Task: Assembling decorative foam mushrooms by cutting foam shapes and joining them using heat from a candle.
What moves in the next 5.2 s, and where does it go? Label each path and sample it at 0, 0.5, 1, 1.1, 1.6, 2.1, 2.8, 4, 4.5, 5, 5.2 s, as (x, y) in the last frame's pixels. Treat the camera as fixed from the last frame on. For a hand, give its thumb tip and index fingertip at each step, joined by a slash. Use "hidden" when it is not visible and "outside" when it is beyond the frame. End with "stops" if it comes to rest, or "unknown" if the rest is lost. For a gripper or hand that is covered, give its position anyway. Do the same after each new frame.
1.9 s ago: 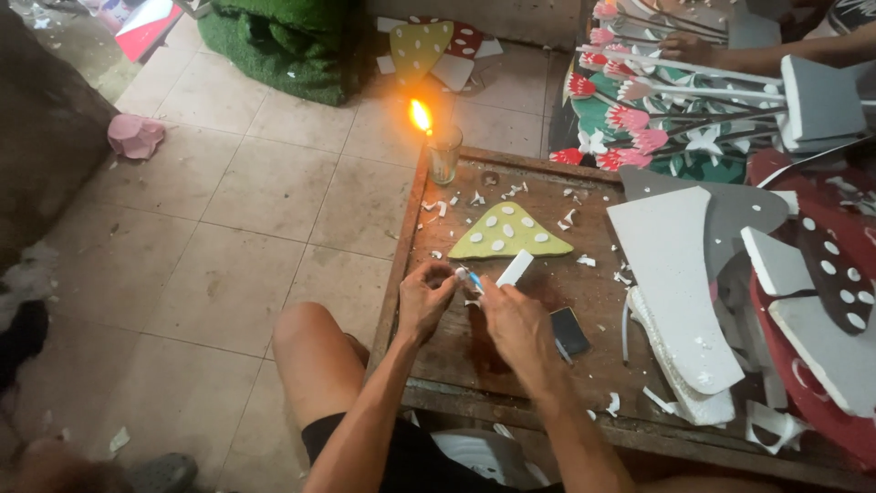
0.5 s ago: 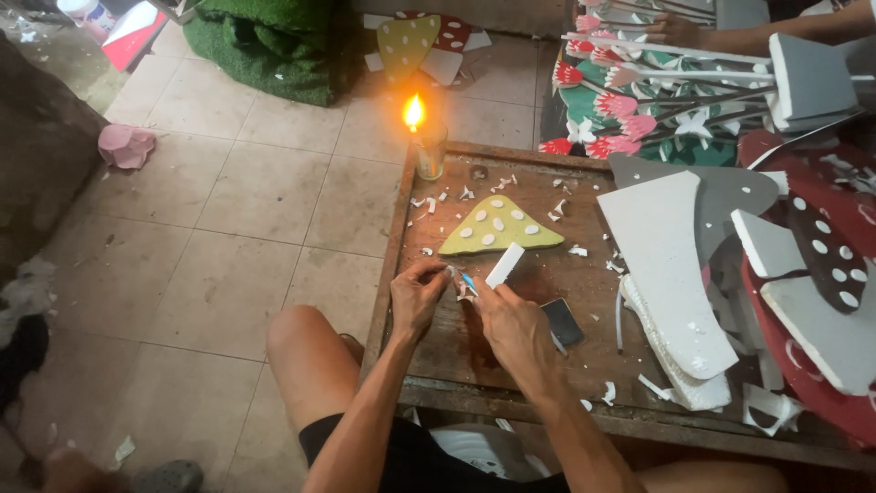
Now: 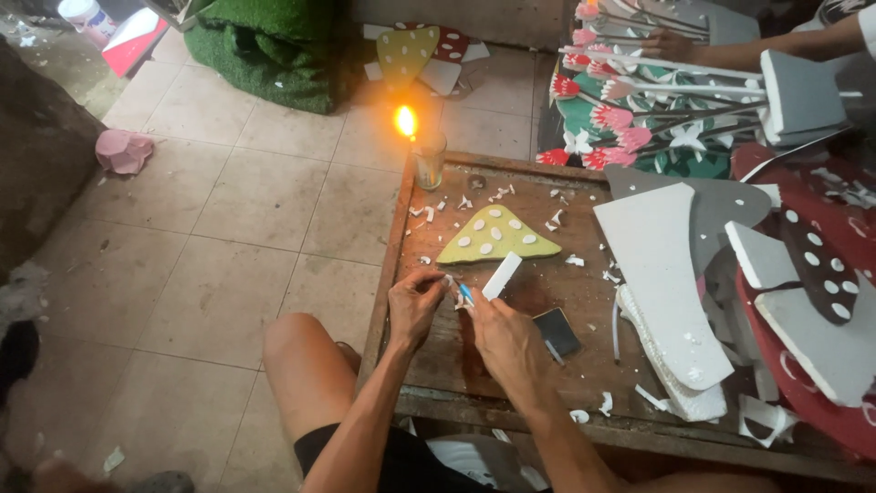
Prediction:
blue utility knife: (465, 294) (463, 295) (503, 377) stops
small white foam disc: (449, 279) (449, 277) (430, 267) (429, 271) (431, 276) (436, 275) (441, 276) (442, 263) (479, 263) (495, 275) (496, 276)
black sanding pad: (557, 333) (557, 333) (557, 333) (557, 333) (557, 333) (557, 333) (557, 333) (552, 336) (535, 283) (519, 282) (516, 288)
short glue stick stub: (553, 352) (553, 352) hidden hidden hidden (620, 333) (611, 337) stops
left hand: (448, 285)/(445, 278) (444, 284)/(445, 276) (429, 275)/(427, 267) (428, 275)/(427, 268) (429, 276)/(428, 269) (432, 282)/(434, 266) (439, 278)/(435, 272) (438, 268)/(432, 257) (477, 269)/(472, 254) (502, 282)/(495, 271) (501, 275)/(494, 267)
right hand: (473, 309)/(471, 297) (468, 315)/(468, 300) (518, 352)/(514, 348) (549, 345)/(556, 334) (550, 346)/(554, 358) (611, 333)/(617, 329) (633, 324)/(626, 310) (545, 345)/(564, 322) (525, 282)/(514, 276) (495, 279)/(492, 246) (502, 292)/(496, 263)

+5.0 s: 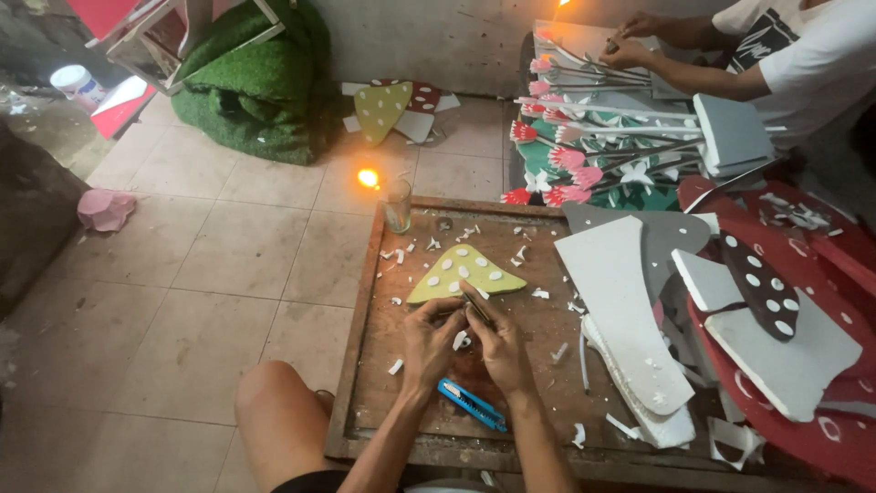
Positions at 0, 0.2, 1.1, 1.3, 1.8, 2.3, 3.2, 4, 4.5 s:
small white foam disc: (464, 307) (464, 307) (481, 311) (472, 296) (481, 305) (468, 293) (476, 299) (472, 292) (474, 292)
black sanding pad: (480, 311) (480, 317) (493, 289) (479, 313) (501, 285) (491, 313) (490, 306) (484, 303) (492, 309)
left hand: (470, 313)/(464, 302) (468, 306)/(462, 299) (484, 315)/(486, 305) (474, 299)/(471, 291) (478, 307)/(484, 295) (467, 292)/(465, 288) (482, 307)/(477, 297) (477, 298)/(472, 285) (475, 297)/(469, 288)
right hand: (462, 310)/(457, 279) (470, 322)/(464, 295) (491, 298)/(486, 266) (463, 324)/(471, 291) (511, 273)/(483, 258) (484, 315)/(475, 308) (467, 294)/(454, 300) (466, 295)/(452, 294) (473, 298)/(461, 303)

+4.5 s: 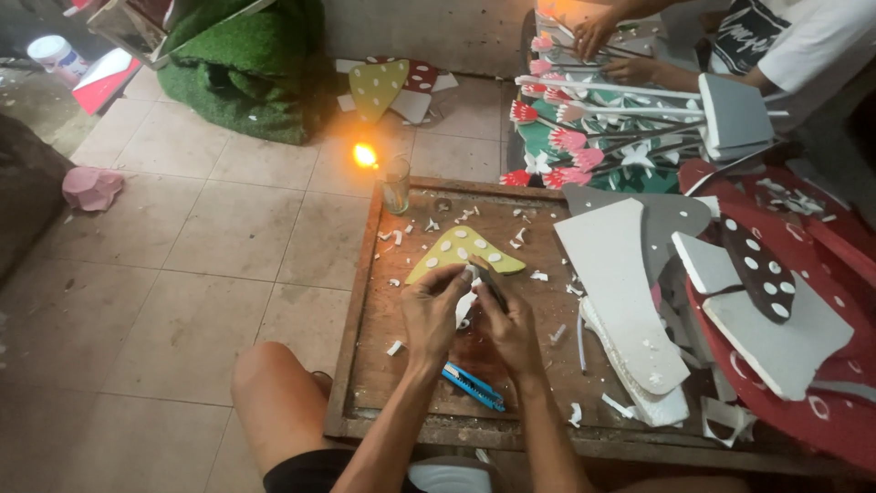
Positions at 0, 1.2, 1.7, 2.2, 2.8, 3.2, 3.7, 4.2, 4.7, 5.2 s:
small white foam disc: (472, 271) (467, 272) (470, 275) (466, 274) (464, 272) (465, 270) (455, 262) (447, 260) stops
black sanding pad: (491, 288) (496, 288) (497, 280) (487, 269) (487, 270) (504, 271) (478, 272) (474, 292) (469, 296) (476, 293)
left hand: (474, 276)/(467, 268) (467, 279)/(464, 267) (466, 278)/(464, 269) (467, 275)/(455, 265) (467, 271)/(443, 257) (467, 275)/(442, 256) (457, 266)/(447, 251) (447, 265)/(437, 257) stops
right hand: (472, 277)/(459, 282) (483, 292)/(476, 262) (479, 282)/(464, 255) (480, 276)/(458, 261) (484, 275)/(461, 259) (499, 278)/(476, 261) (464, 274)/(457, 243) (463, 301)/(461, 267) (460, 296)/(456, 272) (464, 293)/(462, 263)

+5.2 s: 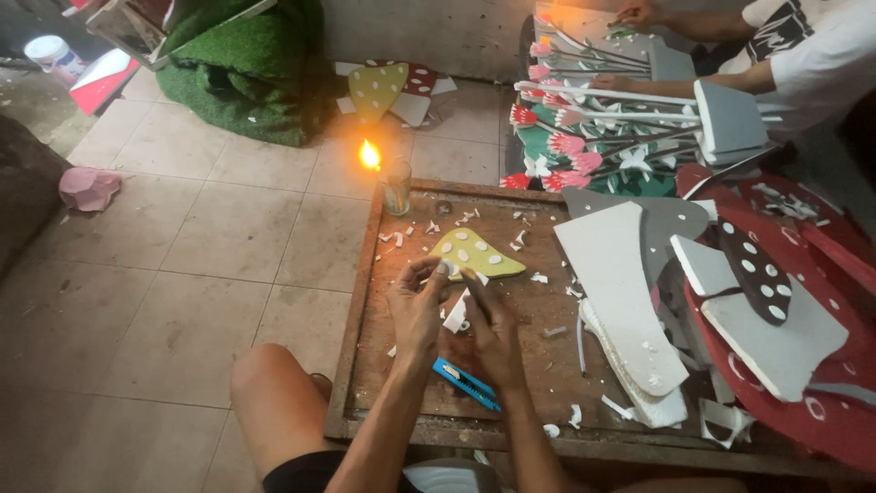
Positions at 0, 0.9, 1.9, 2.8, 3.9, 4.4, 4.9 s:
blue utility knife: (465, 383) (465, 383) (465, 383) (465, 383) (465, 383) (443, 359) (502, 332)
small white foam disc: (448, 268) (457, 268) (460, 270) (415, 288) (390, 295) (392, 297) (420, 335)
black sanding pad: (476, 294) (485, 274) (482, 281) (535, 280) (569, 271) stops
left hand: (445, 268)/(437, 256) (457, 270)/(451, 268) (469, 270)/(460, 263) (420, 295)/(412, 274) (396, 296)/(390, 286) (393, 303)/(393, 291) (426, 338)/(423, 327)
right hand: (465, 295)/(463, 265) (472, 274)/(463, 248) (482, 287)/(461, 276) (531, 280)/(538, 270) (631, 234)/(611, 219) (442, 376)/(448, 355) (502, 336)/(515, 329)

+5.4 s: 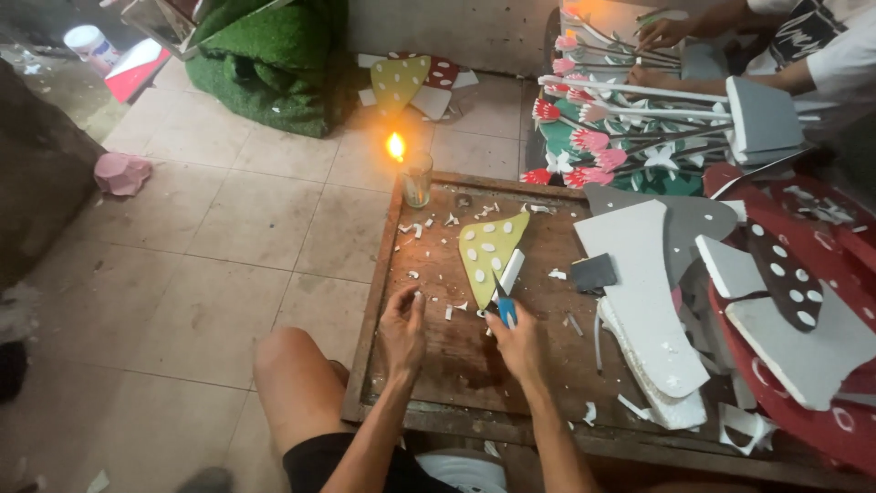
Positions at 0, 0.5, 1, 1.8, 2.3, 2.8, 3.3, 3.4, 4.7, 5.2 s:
blue utility knife: (506, 311) (492, 309) (476, 268) (444, 336) (452, 325) (458, 326) (453, 325) (454, 326) (470, 336) (454, 325)
small white foam disc: (418, 294) (407, 290) (406, 291) (426, 304) (435, 304) stops
left hand: (419, 298)/(416, 286) (409, 292)/(406, 284) (408, 292)/(403, 285) (425, 314)/(424, 307) (436, 310)/(436, 303) (438, 305)/(435, 296) stops
right hand: (487, 318)/(494, 315) (475, 312)/(482, 309) (456, 273)/(459, 275) (444, 355)/(451, 328) (455, 343)/(454, 316) (460, 355)/(464, 320) (456, 363)/(460, 324) (457, 365)/(460, 324) (470, 361)/(480, 333) (457, 359)/(460, 323)

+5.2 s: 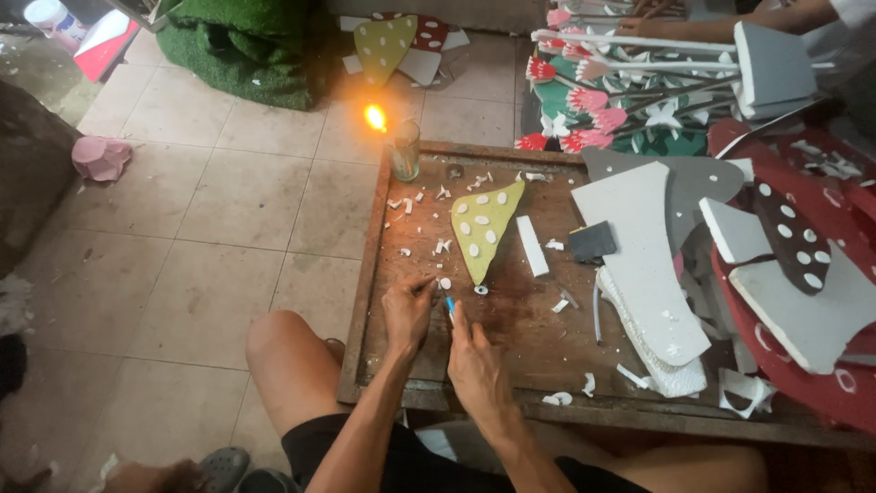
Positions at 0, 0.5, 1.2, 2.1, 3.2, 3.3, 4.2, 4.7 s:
blue utility knife: (450, 307) (450, 307) (447, 302) (454, 306) (449, 303) (448, 302) (446, 299) (518, 327)
right hand: (457, 339)/(459, 303) (458, 340)/(461, 303) (454, 333)/(455, 297) (459, 336)/(465, 303) (461, 337)/(459, 300) (458, 333)/(458, 298) (462, 337)/(454, 297) (520, 344)/(525, 313)

